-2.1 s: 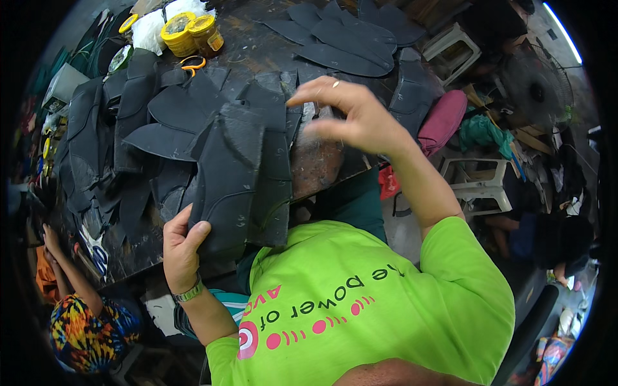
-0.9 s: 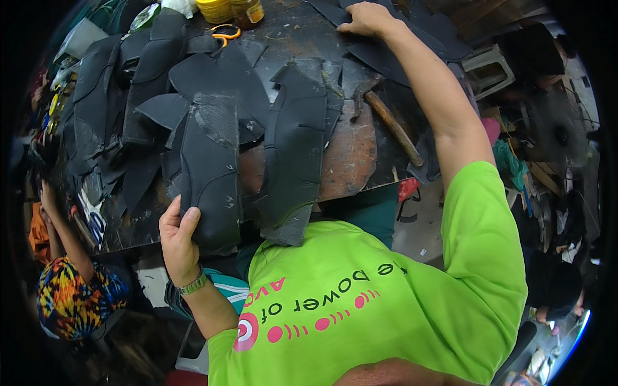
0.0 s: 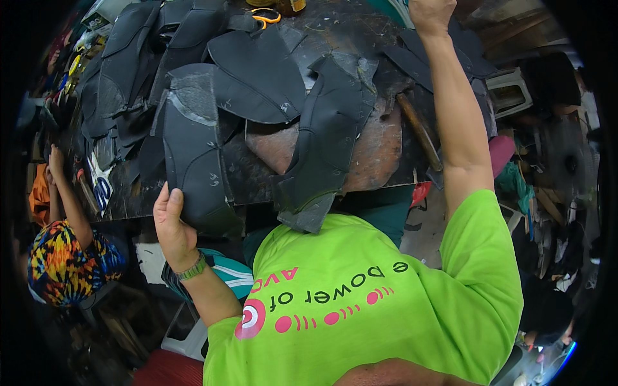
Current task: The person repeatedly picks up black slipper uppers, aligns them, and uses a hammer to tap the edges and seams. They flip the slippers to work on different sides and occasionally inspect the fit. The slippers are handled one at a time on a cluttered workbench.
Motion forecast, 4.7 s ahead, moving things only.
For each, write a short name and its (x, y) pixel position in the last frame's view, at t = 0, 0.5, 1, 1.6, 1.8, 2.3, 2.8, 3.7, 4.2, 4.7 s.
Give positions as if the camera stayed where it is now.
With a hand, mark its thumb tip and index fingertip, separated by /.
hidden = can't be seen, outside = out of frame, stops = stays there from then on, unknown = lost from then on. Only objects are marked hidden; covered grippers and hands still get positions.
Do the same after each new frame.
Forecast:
stack of black stitched slipper uppers: (195, 152) (205, 157) (209, 155) (173, 161) (176, 161) (188, 159) (185, 155) stops
fan of black leaf-shaped panels: (253, 75) (253, 75) (253, 75) (253, 75) (253, 75) (253, 75) (253, 75) (233, 54) (358, 13) (359, 9)
small bunch of black leaf-shaped panels: (394, 8) (257, 67) (286, 63) (324, 16) (278, 30) (257, 64) (267, 68) (276, 47) (363, 6) (365, 0)
left hand: (174, 191)/(178, 174) (181, 183)/(191, 168) (183, 185)/(193, 168) (153, 195)/(161, 177) (159, 197)/(167, 176) (169, 198)/(174, 178) (167, 190)/(176, 174) (172, 186)/(182, 169) stops
right hand: outside (305, 69)/(308, 56) (322, 68)/(332, 30) (363, 15)/(362, 8) (331, 25)/(328, 17) (276, 44)/(260, 14) (249, 46)/(236, 23) (277, 2)/outside outside (388, 0)/outside

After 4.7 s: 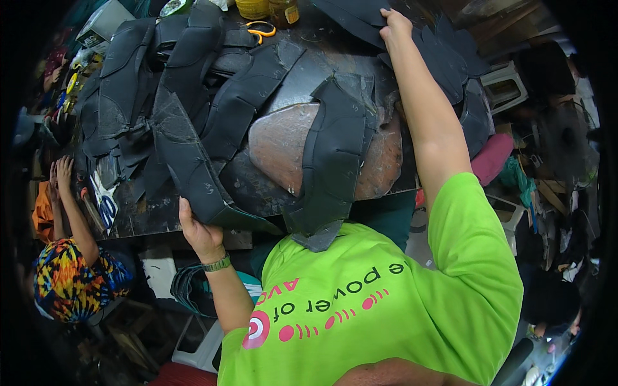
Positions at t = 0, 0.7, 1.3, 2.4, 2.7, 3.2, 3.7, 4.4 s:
stack of black stitched slipper uppers: (191, 169) (191, 168) (165, 185) (222, 163) (226, 162) (222, 171) (177, 185) (173, 206)
black stitched slipper upper: (335, 156) (335, 156) (335, 156) (335, 156) (335, 156) (335, 156) (300, 170) (260, 105)
fan of black leaf-shaped panels: (352, 17) (361, 36) stops
left hand: (178, 202)/(187, 185) (178, 200)/(187, 183) (148, 226)/(159, 208) (190, 167)/(207, 158) (191, 165)/(206, 157) (185, 182)/(204, 167) (152, 223)/(162, 204) (149, 228)/(160, 210)
right hand: (380, 6)/(383, 4) (343, 29)/(339, 18) (365, 139)/(361, 120) (363, 139)/(360, 121) (364, 140)/(361, 120) (374, 155)/(335, 126) (364, 129)/(289, 97) (375, 103)/outside

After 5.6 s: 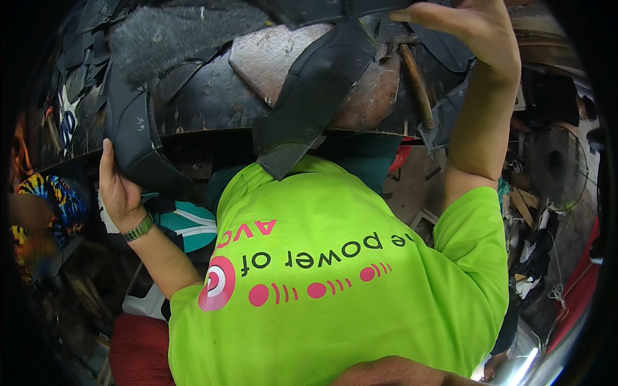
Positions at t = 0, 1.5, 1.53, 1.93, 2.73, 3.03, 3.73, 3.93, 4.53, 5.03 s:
stack of black stitched slipper uppers: (133, 130) (163, 85) (170, 82) (245, 76) (261, 70) (266, 75) (77, 129) (81, 160) (95, 136) (105, 145)
black stitched slipper upper: (232, 14) (394, 113) (387, 113) (380, 106) (374, 105) (374, 104) (295, 28) (262, 37) (266, 21) (249, 13)
black stitched slipper upper: (314, 92) (314, 92) (314, 92) (314, 92) (314, 92) (314, 92) (124, 145) (126, 173) (140, 158) (151, 163)
left hand: (102, 150)/(114, 130) (114, 134)/(133, 115) (120, 129)/(140, 110) (186, 80)/(217, 70) (210, 69)/(240, 64) (215, 65)/(246, 63) (55, 202)/(74, 173) (66, 218)/(82, 195) (77, 194)/(89, 187) (78, 197)/(90, 179)
right hand: (396, 14)/outside (431, 124)/(404, 98) (423, 126)/(395, 107) (408, 134)/(412, 102) (415, 115)/(402, 114) (419, 112)/(406, 113) (364, 14)/(364, 27) (328, 9)/(329, 18) (290, 31)/(286, 35) (302, 1)/(298, 11)

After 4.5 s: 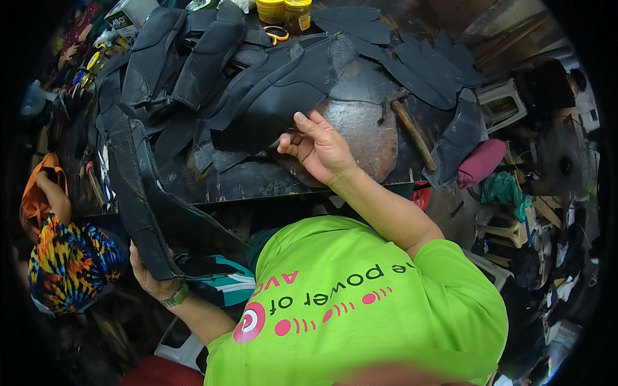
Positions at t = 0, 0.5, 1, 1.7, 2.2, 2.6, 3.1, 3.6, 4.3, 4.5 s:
stack of black stitched slipper uppers: (145, 198) (155, 206) (282, 156) (356, 119) (364, 125) (373, 121) (472, 117) (480, 106) (376, 5) (361, 4)
black stitched slipper upper: (280, 101) (265, 94) (241, 97) stops
left hand: (127, 243)/(139, 239) (129, 245)/(141, 232) (229, 170)/(251, 151) (318, 104)/(334, 103) (347, 124)/(350, 109) (341, 145)/(341, 121) (367, 130)/(371, 124) (342, 43)/(313, 38) (335, 34)/(325, 38) (334, 31)/(326, 35)
right hand: (301, 113)/(298, 117) (305, 84)/(304, 94) (321, 130)/(298, 143) (352, 161)/(342, 143) (359, 169)/(364, 126) (370, 148)/(375, 112) (495, 107)/(498, 94) (499, 98)/(499, 85) outside outside

